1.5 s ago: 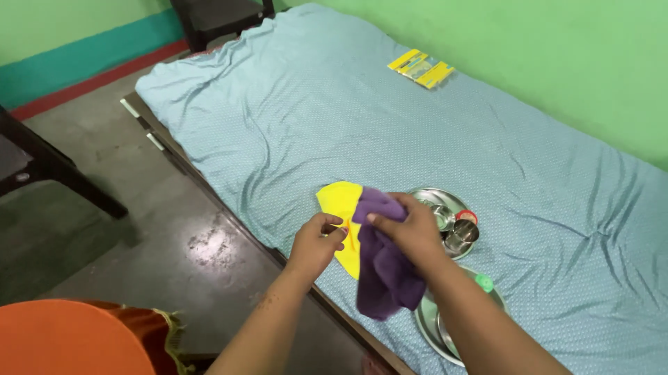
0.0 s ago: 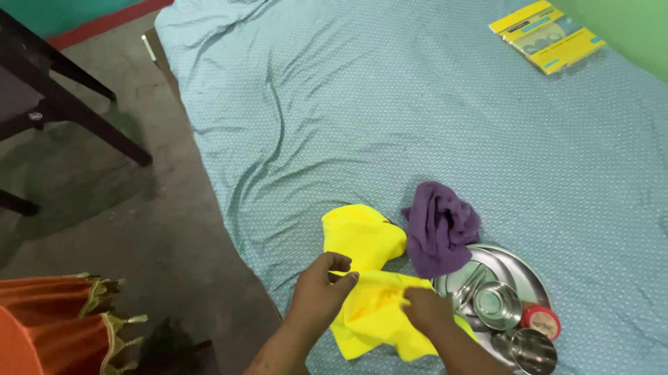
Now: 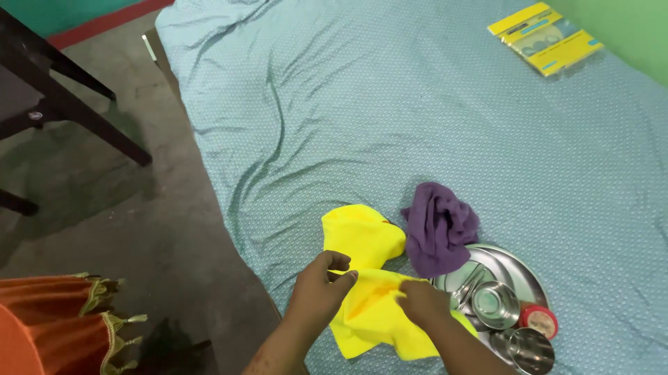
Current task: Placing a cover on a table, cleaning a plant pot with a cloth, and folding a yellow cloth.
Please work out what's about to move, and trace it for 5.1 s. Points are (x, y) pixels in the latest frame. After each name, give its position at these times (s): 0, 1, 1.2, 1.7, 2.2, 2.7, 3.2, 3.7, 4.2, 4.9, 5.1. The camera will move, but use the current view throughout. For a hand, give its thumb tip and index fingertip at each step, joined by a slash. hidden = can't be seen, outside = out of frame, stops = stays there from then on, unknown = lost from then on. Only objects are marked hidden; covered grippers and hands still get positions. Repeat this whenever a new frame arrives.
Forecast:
yellow cloth: (380, 312) outside outside hidden outside hidden hidden hidden hidden hidden hidden
left hand: (356, 277)/(349, 267) outside unknown
right hand: (399, 304)/(402, 292) outside unknown

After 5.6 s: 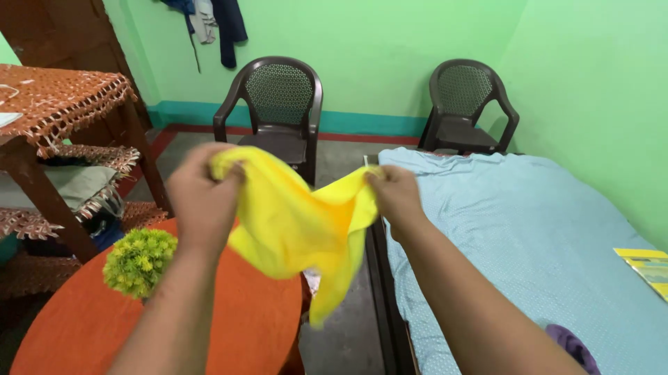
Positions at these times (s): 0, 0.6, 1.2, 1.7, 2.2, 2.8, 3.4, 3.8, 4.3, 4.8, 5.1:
yellow cloth: (305, 224) (269, 218) (203, 249) (109, 287) (98, 346) outside outside outside outside outside outside
left hand: (241, 172)/(240, 160) (189, 180)/(191, 176) (76, 179)/(84, 189) outside outside outside outside outside outside (61, 343)/(52, 329) outside/(27, 367)
right hand: (366, 174)/(364, 178) (350, 178)/(353, 176) (295, 181)/(304, 188) (220, 195)/(233, 201) (202, 220)/(220, 225) (118, 343)/(148, 340) outside outside (198, 333)/(200, 338) (198, 338)/(217, 314) outside/(199, 338)

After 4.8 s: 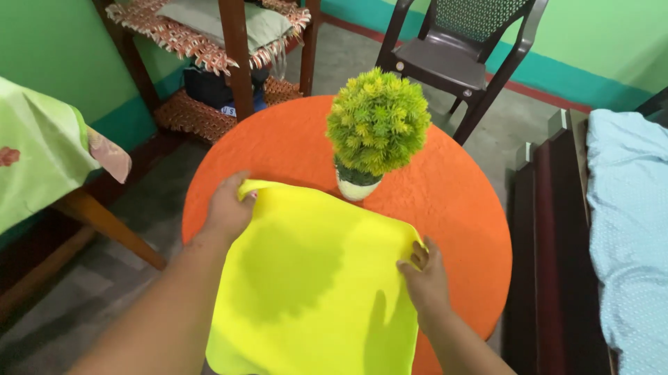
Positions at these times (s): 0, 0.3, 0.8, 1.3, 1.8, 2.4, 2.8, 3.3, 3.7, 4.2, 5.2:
yellow cloth: (316, 286) (318, 282) (308, 282) (306, 264) stops
left hand: (252, 194)/(245, 174) (236, 236)/(217, 205) (183, 274)/(171, 270) (188, 268)/(170, 257) (285, 308)/(262, 263) (289, 327)/(255, 285) outside outside unknown
right hand: (404, 262)/(425, 240) (382, 300)/(402, 261) (390, 330)/(406, 306) (379, 338)/(388, 310) (356, 368)/(380, 328) (354, 358)/(384, 314) outside outside unknown

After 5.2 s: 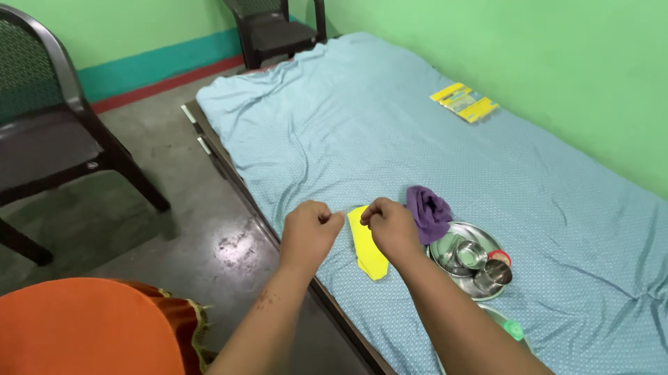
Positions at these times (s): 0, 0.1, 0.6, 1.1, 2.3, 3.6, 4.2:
yellow cloth: (366, 245) (366, 245) (366, 245) (366, 245) (260, 208) (114, 294) (158, 231)
left hand: (339, 215)/(325, 226) (353, 202)/(344, 205) (373, 190)/(366, 184) (358, 204)/(349, 194) (209, 158)/(231, 164) outside outside
right hand: (377, 221)/(366, 220) (384, 212)/(372, 212) (383, 193)/(379, 194) (372, 223)/(386, 221) (259, 174)/(251, 165) (121, 248)/(127, 226) (224, 144)/(218, 140)

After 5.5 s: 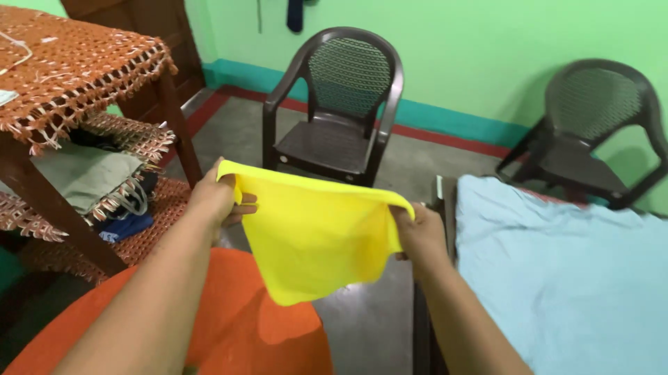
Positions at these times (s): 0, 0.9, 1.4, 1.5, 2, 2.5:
yellow cloth: (316, 234) (217, 225) (216, 253) (216, 255) (208, 273) (203, 277)
left hand: (231, 171)/(227, 159) (144, 224)/(150, 221) (149, 258)/(150, 246) (143, 264)/(146, 253) (123, 301)/(124, 292) (108, 310)/(110, 303)
right hand: (395, 202)/(389, 219) (282, 237)/(282, 232) (278, 275)/(273, 269) (274, 281)/(271, 277) (273, 311)/(264, 307) (270, 320)/(260, 319)

